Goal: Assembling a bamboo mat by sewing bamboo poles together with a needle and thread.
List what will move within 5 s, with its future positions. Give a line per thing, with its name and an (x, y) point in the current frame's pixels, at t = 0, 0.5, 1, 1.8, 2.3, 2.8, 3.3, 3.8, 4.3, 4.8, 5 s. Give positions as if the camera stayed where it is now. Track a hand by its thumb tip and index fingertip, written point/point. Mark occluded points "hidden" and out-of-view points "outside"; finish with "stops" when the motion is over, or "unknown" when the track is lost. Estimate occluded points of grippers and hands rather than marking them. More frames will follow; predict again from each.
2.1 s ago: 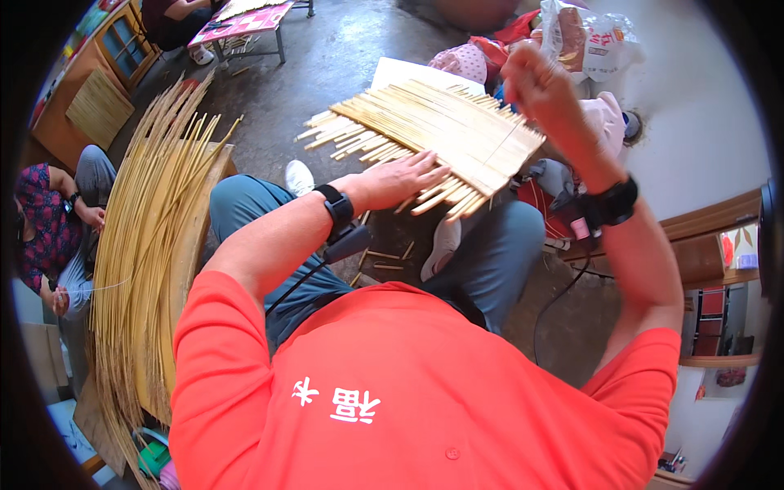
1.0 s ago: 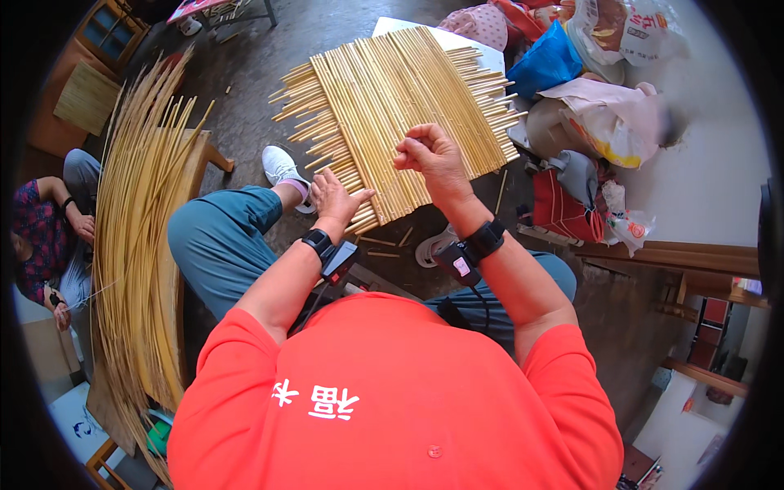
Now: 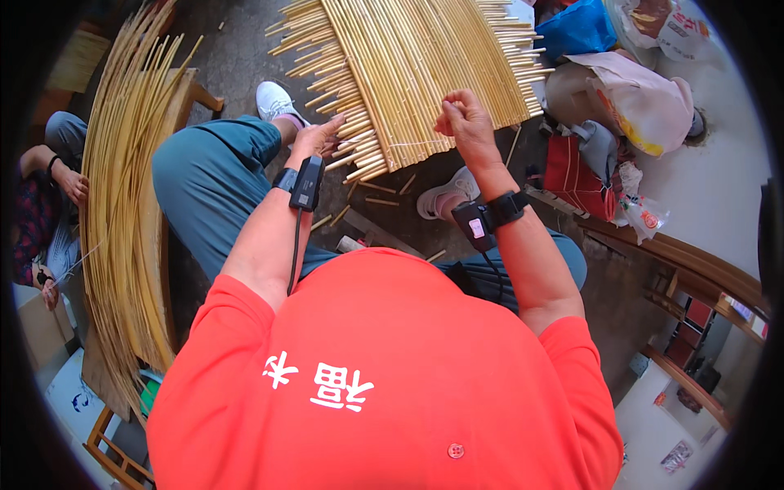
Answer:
bamboo pole mat: (414, 61) (417, 75) (416, 75) (417, 83) (419, 84) (425, 83) (425, 76) stops
needle with white thread: (443, 108) (402, 144) (399, 150) (395, 150) (396, 148) (398, 146) (433, 116) (399, 136) (394, 138) stops
left hand: (340, 114)/(337, 125) (380, 133)/(310, 104) (382, 131)/(310, 102) (383, 131)/(311, 102) (384, 128)/(313, 103) (332, 130)/(300, 156) (351, 145)/(348, 153) (335, 138)/(334, 143) stops
right hand: (443, 102)/(442, 101) (403, 142)/(403, 143) (405, 154)/(400, 157) (401, 153)/(397, 156) (400, 152)/(398, 157) (403, 148)/(401, 153) (441, 113)/(433, 111) (401, 135)/(402, 139) (399, 139)/(398, 146) stops

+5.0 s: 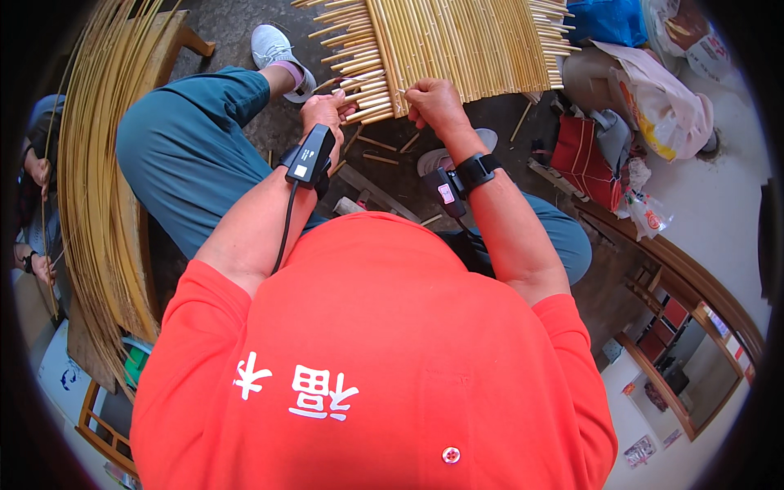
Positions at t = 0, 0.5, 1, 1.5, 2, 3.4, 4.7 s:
needle with white thread: (403, 92) (400, 92) (407, 94) (412, 91) (434, 108) (443, 109) hidden
left hand: (339, 89)/(339, 92) (343, 90)/(341, 92) (351, 94)/(348, 93) (357, 100)/(355, 100) (389, 119)/(395, 118) (402, 124)/(408, 117) (419, 121)/(427, 112)
right hand: (408, 93)/(404, 102) (405, 91)/(402, 103) (409, 90)/(411, 97) (417, 92)/(417, 96) (439, 110)/(440, 110) (445, 112)/(449, 115) (458, 102)/(462, 103)

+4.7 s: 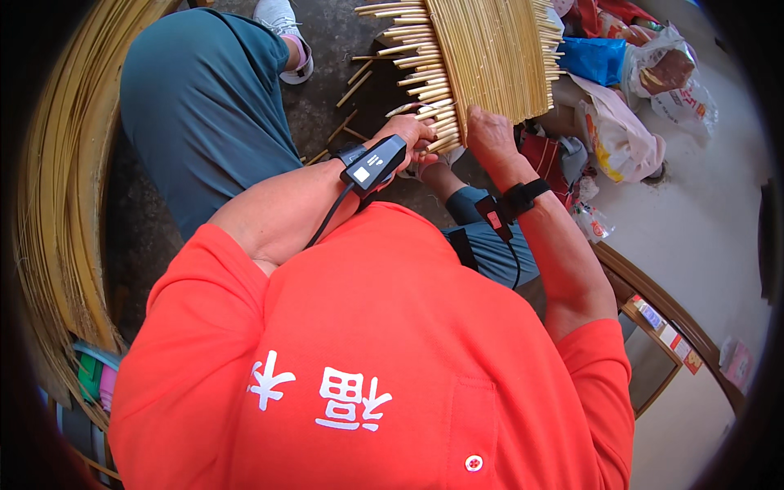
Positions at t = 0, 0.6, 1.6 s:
bamboo pole mat: (478, 51) (477, 57) (564, 66)
left hand: (436, 130)/(441, 122) (437, 130)/(438, 120) (564, 46)/(543, 94)
right hand: (471, 119)/(473, 120) (465, 116)/(466, 118) (551, 122)/(573, 111)

